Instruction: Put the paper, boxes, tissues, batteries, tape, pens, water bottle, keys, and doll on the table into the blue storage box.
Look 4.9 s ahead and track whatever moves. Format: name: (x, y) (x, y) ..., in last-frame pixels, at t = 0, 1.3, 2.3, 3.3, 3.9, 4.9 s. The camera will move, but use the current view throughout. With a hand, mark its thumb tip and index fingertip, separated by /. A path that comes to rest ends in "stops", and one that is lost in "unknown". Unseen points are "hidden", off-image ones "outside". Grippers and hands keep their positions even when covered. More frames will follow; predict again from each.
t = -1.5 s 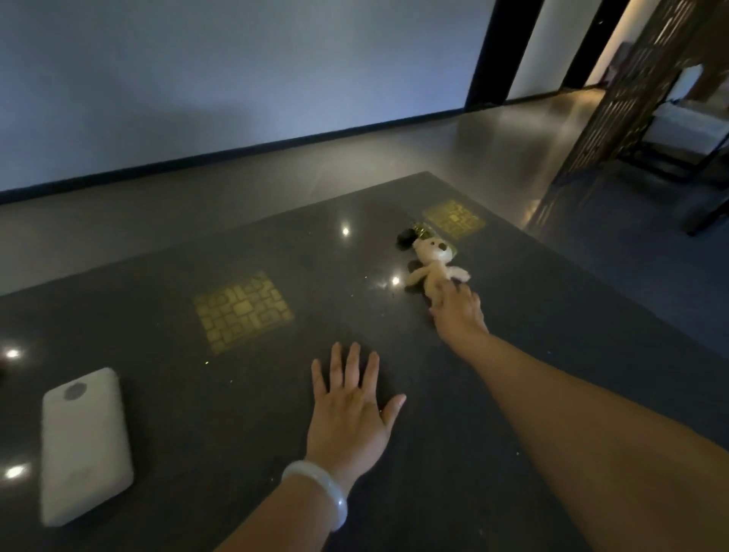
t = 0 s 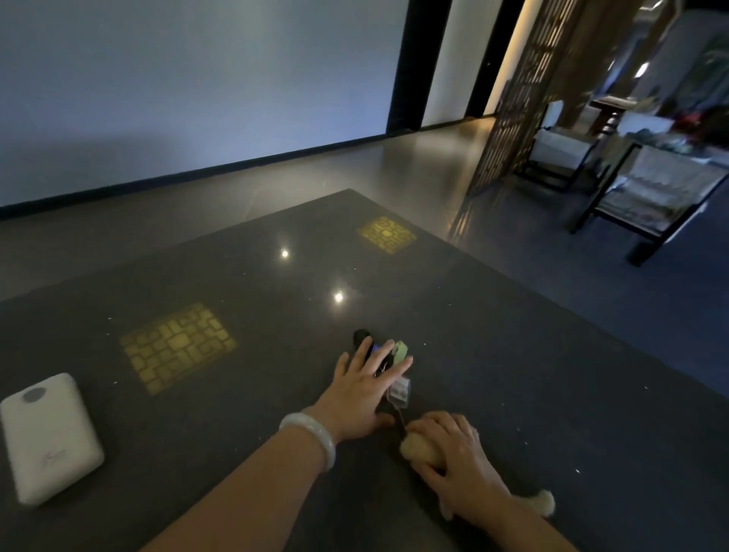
left hand: (393, 415)/(409, 355) outside unknown
right hand: (408, 463)/(401, 427) outside outside unknown

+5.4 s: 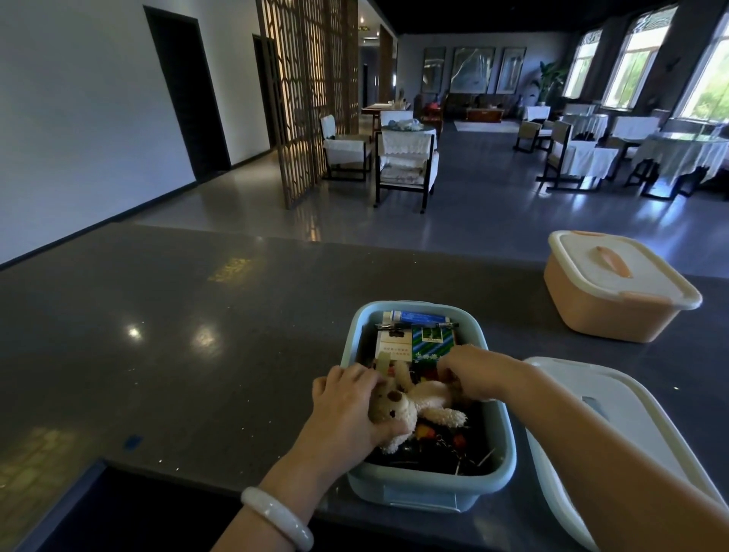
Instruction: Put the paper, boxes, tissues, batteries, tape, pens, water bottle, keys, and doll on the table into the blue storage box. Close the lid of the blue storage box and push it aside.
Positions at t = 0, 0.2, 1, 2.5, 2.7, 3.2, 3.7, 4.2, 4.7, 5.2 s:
white lid with blue handle: (609, 423) (609, 423) (609, 423) (683, 420) (724, 360) (464, 348) (417, 368) (414, 371) (409, 374) (405, 374)
left hand: (412, 423)/(394, 377) (417, 432)/(397, 359) (417, 405)/(400, 361) (579, 412)/(550, 379) (577, 341)/(552, 306) (361, 339)/(350, 318) (346, 360)/(337, 337) (359, 363)/(354, 320) (397, 399)/(401, 362) (394, 398)/(402, 363)
right hand: (456, 390)/(447, 392) (433, 371)/(419, 355) (409, 377)/(397, 358) (704, 438)/(715, 415) (722, 379)/(719, 371) (510, 343)/(501, 352) (493, 375)/(479, 378) (490, 373)/(508, 349) (418, 532)/(428, 406) (420, 485)/(429, 413)

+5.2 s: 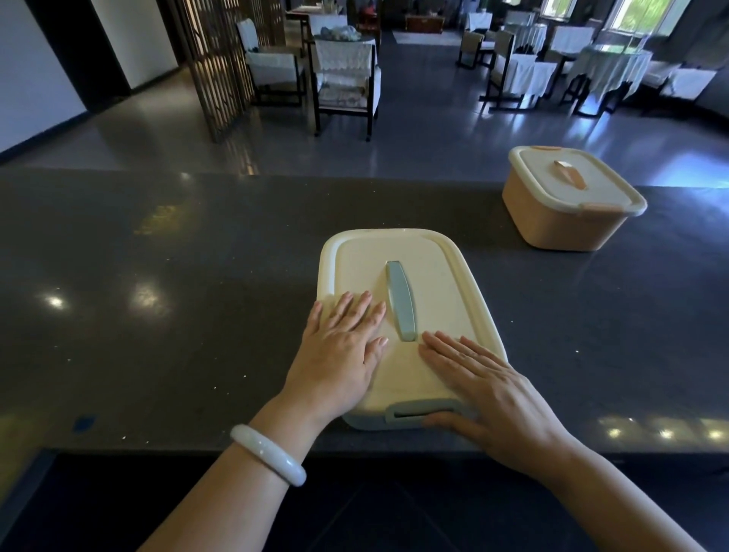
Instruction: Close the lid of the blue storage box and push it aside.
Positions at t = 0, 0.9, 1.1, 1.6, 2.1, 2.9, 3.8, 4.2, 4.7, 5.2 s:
blue storage box: (393, 419) (393, 419) (393, 419) (393, 419) (393, 419) (434, 386) (423, 285) (413, 239) (401, 214) (403, 207)
white lid with blue handle: (403, 307) (404, 316) (397, 320) (394, 323) (394, 323) (424, 306) (413, 232) (404, 195) (400, 174) (402, 164)
peach-pink storage box: (560, 224) (560, 224) (560, 224) (560, 224) (560, 224) (560, 224) (560, 224) (560, 224) (560, 224) (573, 239)
left hand: (383, 333)/(384, 296) (411, 265)/(388, 235) (409, 272)/(393, 238) (409, 270)/(392, 237) (407, 270)/(390, 240) (369, 320)/(327, 284) (344, 222)/(332, 205) (346, 181)/(338, 170) (344, 158)/(338, 150) (415, 157)/(410, 149)
right hand: (423, 414)/(421, 343) (409, 252)/(416, 220) (388, 230)/(396, 214) (383, 237)/(384, 235) (387, 234)/(384, 233) (525, 289)/(512, 287) (500, 225)/(501, 212) (474, 186)/(478, 179) (462, 167)/(469, 162) (502, 169)/(504, 174)

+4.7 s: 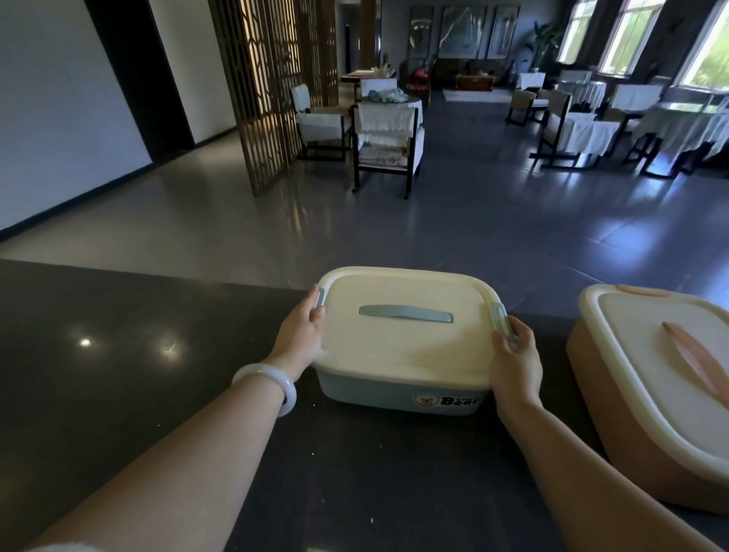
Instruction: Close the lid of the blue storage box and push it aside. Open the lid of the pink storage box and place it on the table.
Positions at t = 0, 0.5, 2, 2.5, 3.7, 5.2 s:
peach-pink storage box: (638, 438) (712, 470) outside outside outside outside
white lid with peach-pink handle: (689, 364) (702, 368) (631, 486) outside outside outside
left hand: (318, 302)/(315, 283) (418, 330)/(414, 307) outside outside outside outside
right hand: (502, 329)/(513, 315) (573, 363)/(576, 360) outside outside outside outside

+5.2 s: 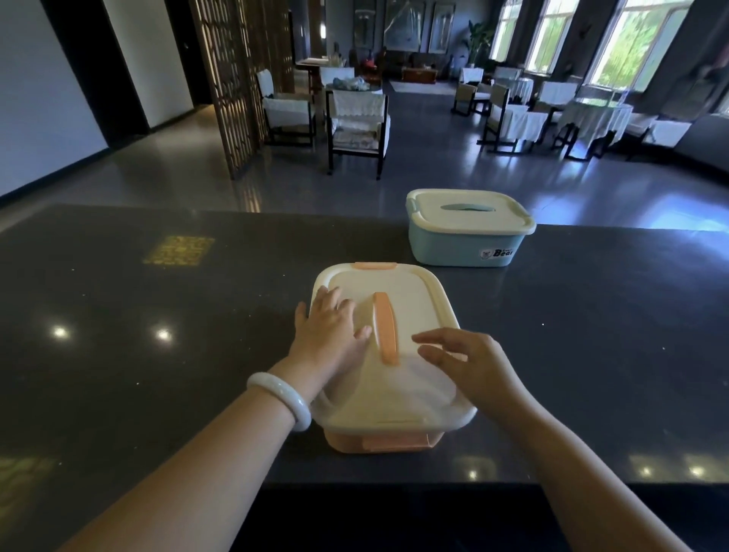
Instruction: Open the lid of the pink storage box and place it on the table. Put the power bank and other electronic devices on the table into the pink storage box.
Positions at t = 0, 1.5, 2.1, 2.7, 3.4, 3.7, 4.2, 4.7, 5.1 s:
white lid with peach-pink handle: (387, 335) (386, 335) (384, 335) (483, 290) (535, 367) (538, 380) stops
left hand: (368, 322)/(355, 302) (378, 305)/(360, 280) (332, 340)/(303, 322) (427, 285)/(395, 264) (500, 372)/(458, 356) (505, 385)/(463, 369) (515, 375)/(489, 354) (404, 332)/(378, 320) (176, 474)/(135, 463)
right hand: (418, 348)/(411, 338) (395, 280)/(403, 258) (441, 347)/(447, 338) (538, 305)/(542, 298) (576, 383)/(586, 373) (579, 390)/(602, 372) (575, 373)/(587, 353) (439, 320)/(423, 286) (217, 436)/(190, 407)

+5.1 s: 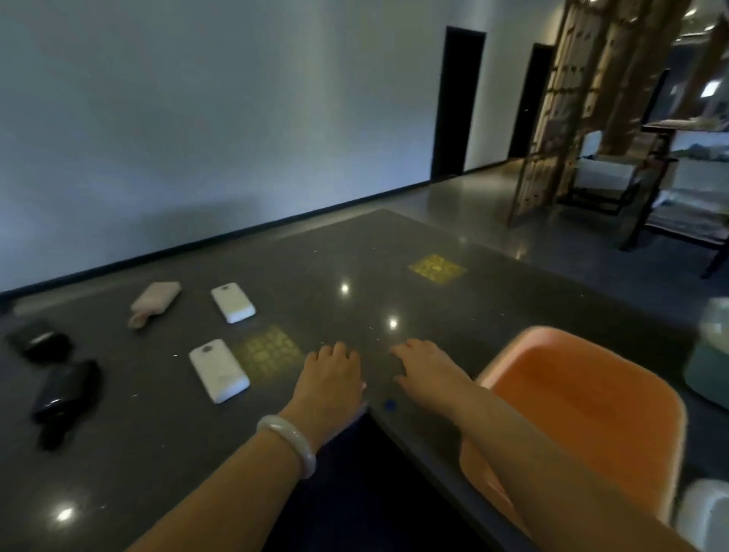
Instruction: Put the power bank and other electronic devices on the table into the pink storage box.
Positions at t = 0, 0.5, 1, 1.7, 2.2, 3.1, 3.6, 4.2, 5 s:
white power bank with round display: (219, 370) (225, 369) (229, 382) (224, 390) (224, 384) (332, 368) (471, 350) (486, 370) (490, 380)
white power bank with round display: (232, 302) (232, 302) (232, 302) (235, 309) (264, 336) (381, 339) (546, 393) (521, 433) (516, 463)
left hand: (366, 378)/(353, 357) (228, 371)/(215, 356) (241, 349)/(191, 341) (234, 352)/(187, 338) (248, 355)/(183, 350) (326, 369)/(312, 345) (503, 358)/(469, 322) (509, 387)/(487, 339) (504, 380)/(492, 338)
right hand: (394, 376)/(390, 350) (261, 370)/(266, 349) (238, 327)/(250, 309) (229, 322)/(250, 301) (246, 347)/(275, 318) (359, 346)/(395, 322) (518, 396)/(561, 368) (516, 449)/(523, 408) (514, 482)/(511, 433)

